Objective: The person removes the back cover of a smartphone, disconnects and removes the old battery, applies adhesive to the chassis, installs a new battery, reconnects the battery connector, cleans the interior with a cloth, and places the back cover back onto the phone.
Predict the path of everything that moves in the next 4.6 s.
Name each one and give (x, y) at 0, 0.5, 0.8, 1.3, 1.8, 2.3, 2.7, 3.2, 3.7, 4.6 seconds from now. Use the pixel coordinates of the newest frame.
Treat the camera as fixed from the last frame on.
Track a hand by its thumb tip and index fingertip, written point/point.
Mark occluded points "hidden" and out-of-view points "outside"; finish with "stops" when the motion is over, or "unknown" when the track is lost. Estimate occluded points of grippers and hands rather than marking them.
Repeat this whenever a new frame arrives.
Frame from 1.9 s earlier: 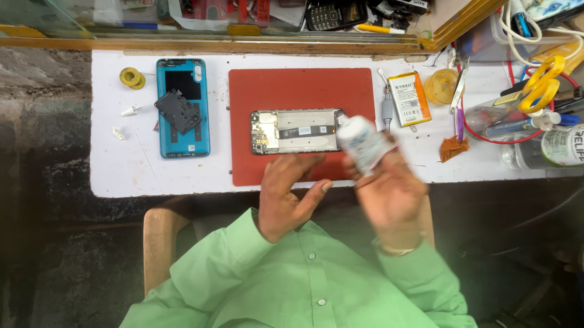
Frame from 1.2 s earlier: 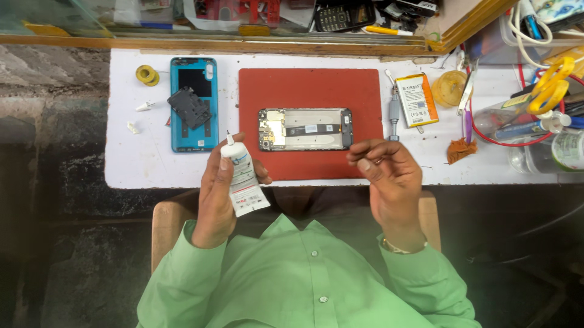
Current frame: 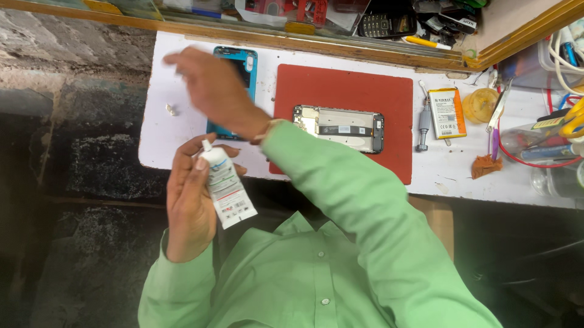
white glue tube: (225, 187) (337, 175) (360, 175) (361, 174) (356, 178) (356, 176) (371, 156) (402, 150) (520, 98) (531, 109)
small white glue cap: (263, 103) (356, 122) (369, 128) (369, 128) (365, 133) (356, 141) (363, 129) (372, 112) (538, 78) hidden
left hand: (203, 160)/(213, 140) (325, 154)/(332, 133) (346, 154)/(355, 137) (348, 154)/(357, 137) (347, 158)/(355, 145) (352, 162)/(350, 135) (360, 164)/(359, 128) (371, 149)/(367, 112) (316, 139)/(312, 119) (324, 146)/(322, 118)
right hand: (176, 74)/(165, 65) (363, 124)/(362, 109) (376, 132)/(377, 118) (374, 129)/(375, 117) (373, 133)/(370, 121) (356, 146)/(360, 145) (363, 146)/(369, 151) (378, 164)/(391, 135) (509, 109)/(521, 99) (430, 131)/(459, 114)

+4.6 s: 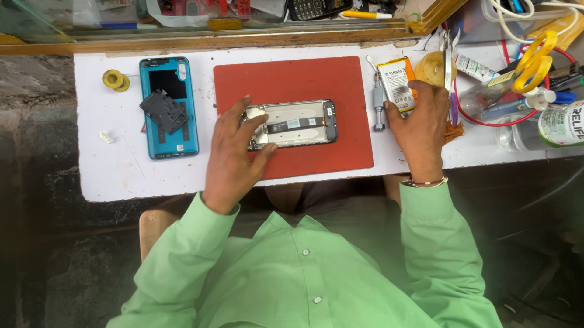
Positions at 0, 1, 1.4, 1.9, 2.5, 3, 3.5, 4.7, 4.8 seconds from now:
orange and white phone battery: (399, 84) (440, 122) (359, 174) (289, 138) (290, 128) (288, 129) (291, 128) (297, 122) (297, 122)
left hand: (274, 147)/(264, 118) (306, 120)/(301, 109) (345, 86)/(331, 107) (383, 80)/(353, 103) (382, 75)/(351, 100) (375, 73)/(348, 99) (364, 74)/(340, 101) (286, 165)/(276, 136) (286, 166)/(277, 137)
right hand: (388, 107)/(413, 84) (474, 135)/(440, 99) (383, 184)/(349, 138) (280, 157)/(276, 113) (288, 148)/(280, 106) (287, 153)/(277, 107) (292, 153)/(282, 106) (304, 163)/(307, 141) (304, 165)/(307, 141)

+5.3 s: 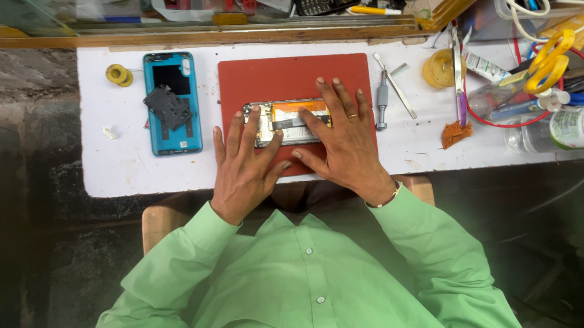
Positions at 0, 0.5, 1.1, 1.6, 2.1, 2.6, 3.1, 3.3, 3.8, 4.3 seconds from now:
orange and white phone battery: (299, 122) (298, 123) (301, 125) (307, 108) (309, 110) (308, 108) (309, 111) stops
opened smartphone chassis: (292, 123) (292, 123) (292, 124) (302, 91) (309, 95) (309, 94) (311, 96) stops
left hand: (289, 165)/(279, 136) (279, 166)/(273, 138) (269, 153)/(230, 111) (304, 104)/(298, 79) (307, 98)/(306, 78) (310, 99)/(306, 77) (311, 102)/(306, 78) (312, 101)/(308, 79) (312, 99)/(310, 77) (312, 104)/(308, 80)
right hand: (294, 153)/(304, 114) (303, 154)/(300, 97) (310, 152)/(301, 85) (290, 129)/(347, 81) (328, 99)/(350, 60) (321, 90)/(337, 56) (316, 84)/(336, 53) (319, 83)/(337, 53) (319, 82)/(338, 51) (316, 86)/(336, 58)

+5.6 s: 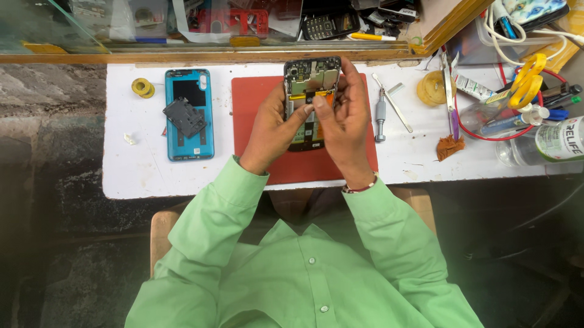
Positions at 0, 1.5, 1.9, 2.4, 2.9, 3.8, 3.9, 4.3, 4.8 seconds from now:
left hand: (310, 106)/(309, 82) (315, 89)/(313, 84) (317, 92)/(312, 86) (317, 89)/(312, 85) (313, 88)/(310, 89) (314, 87)/(305, 86) (314, 88)/(306, 86) (314, 89)/(306, 86) (307, 94)/(304, 89)
right hand: (320, 97)/(339, 62) (328, 88)/(338, 85) (332, 88)/(339, 85) (329, 88)/(337, 85) (327, 87)/(335, 84) (322, 90)/(332, 86) (322, 88)/(332, 85) (322, 88)/(331, 86) (319, 89)/(338, 94)

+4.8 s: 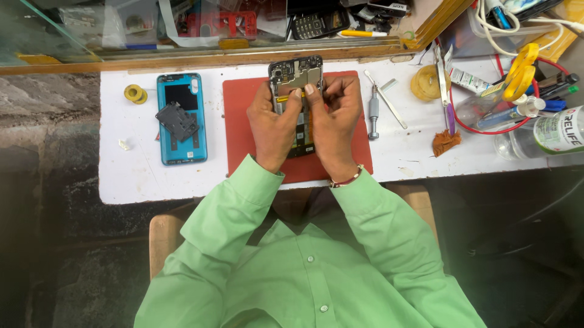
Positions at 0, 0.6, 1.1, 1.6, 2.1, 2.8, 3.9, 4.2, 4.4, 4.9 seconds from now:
orange and white phone battery: (301, 122) (296, 125) (299, 136) (299, 133) (313, 135) (310, 137) (304, 137) stops
opened smartphone chassis: (297, 106) (295, 110) (296, 121) (296, 119) (303, 134) (300, 138) stops
left hand: (297, 91)/(294, 86) (304, 107)/(298, 93) (309, 119)/(307, 111) (309, 116)/(306, 109) (276, 162)/(249, 99) (271, 168)/(265, 128) (272, 172)/(267, 141) (272, 173)/(267, 142) (271, 172)/(265, 142) (265, 166)/(261, 134)
right hand: (309, 86)/(329, 91) (304, 121)/(306, 102) (306, 135)/(309, 114) (303, 131)/(307, 115) (307, 132)/(295, 112) (309, 148)/(300, 115) (295, 149)/(275, 131) (294, 153)/(274, 137) (291, 160)/(274, 143) (431, 131)/(437, 118)

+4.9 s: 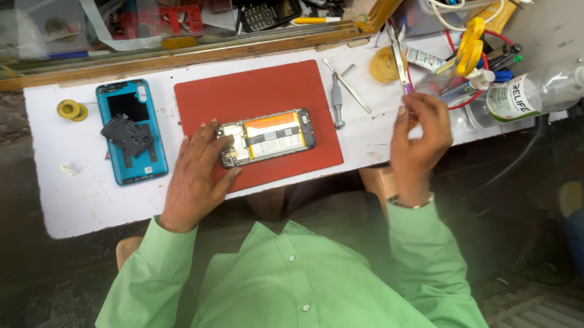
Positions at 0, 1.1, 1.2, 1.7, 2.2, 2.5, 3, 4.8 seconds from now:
purple and white toothbrush: (402, 69) (446, 55) (428, 58) (270, 138) (285, 110) (270, 164) (312, 160) (381, 92)
left hand: (238, 171)/(228, 138) (240, 171)/(219, 131) (240, 170)/(218, 132) (241, 180)/(236, 157) (240, 180)/(235, 157) (240, 180)/(220, 151) (239, 180)/(223, 153) (234, 159)/(216, 129)
right hand: (400, 112)/(404, 99) (439, 97)/(451, 81) (430, 95)/(439, 82) (293, 158)/(278, 142) (310, 139)/(295, 120) (300, 185)/(279, 168) (333, 188)/(324, 170) outside

